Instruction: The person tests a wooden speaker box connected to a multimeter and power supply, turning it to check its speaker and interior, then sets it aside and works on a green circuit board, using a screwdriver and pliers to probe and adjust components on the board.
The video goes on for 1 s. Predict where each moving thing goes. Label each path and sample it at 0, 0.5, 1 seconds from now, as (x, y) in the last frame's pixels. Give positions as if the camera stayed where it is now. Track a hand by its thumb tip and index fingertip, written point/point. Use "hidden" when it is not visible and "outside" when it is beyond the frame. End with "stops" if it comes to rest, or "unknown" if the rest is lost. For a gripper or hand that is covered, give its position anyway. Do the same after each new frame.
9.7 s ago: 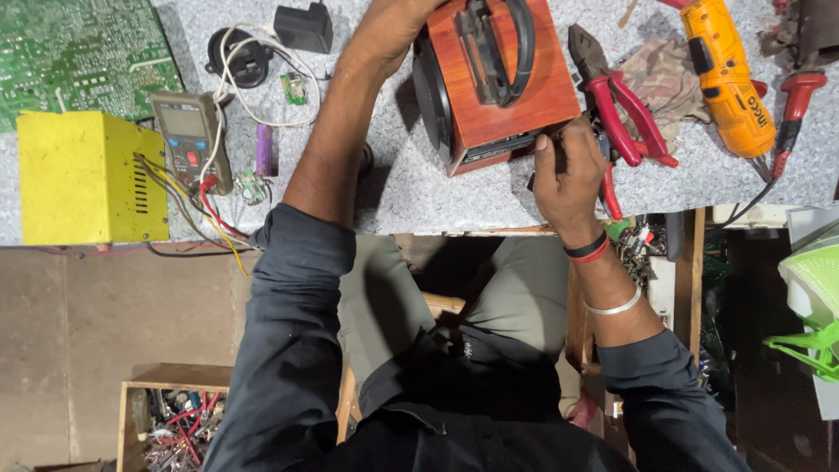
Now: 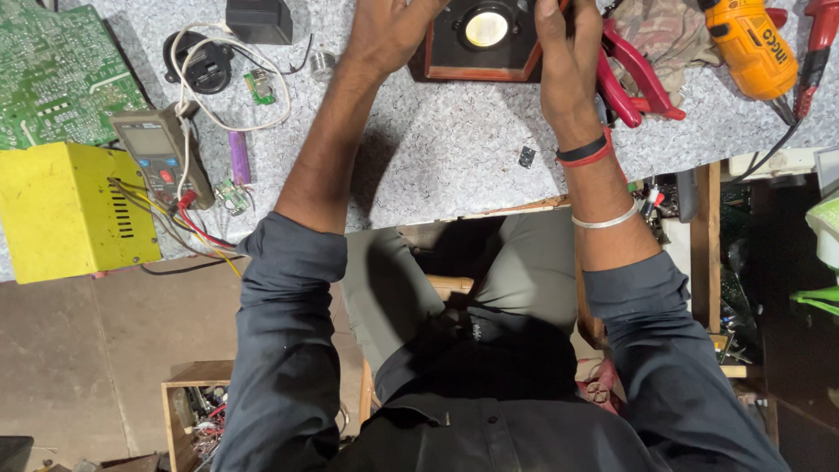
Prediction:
right hand: (545, 7)/outside (574, 26)/outside (537, 56)/outside

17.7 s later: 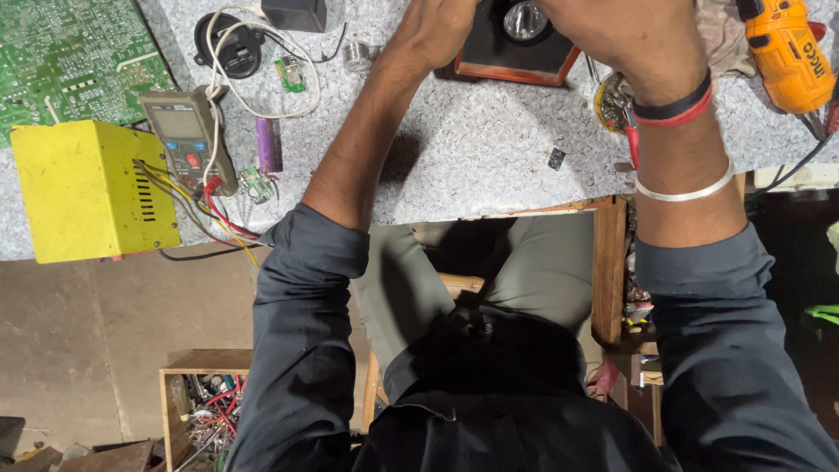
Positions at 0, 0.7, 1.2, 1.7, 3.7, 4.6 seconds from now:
wooden speaker box: (519, 37) (520, 37) (517, 34) (514, 46) (596, 74) (800, 151)

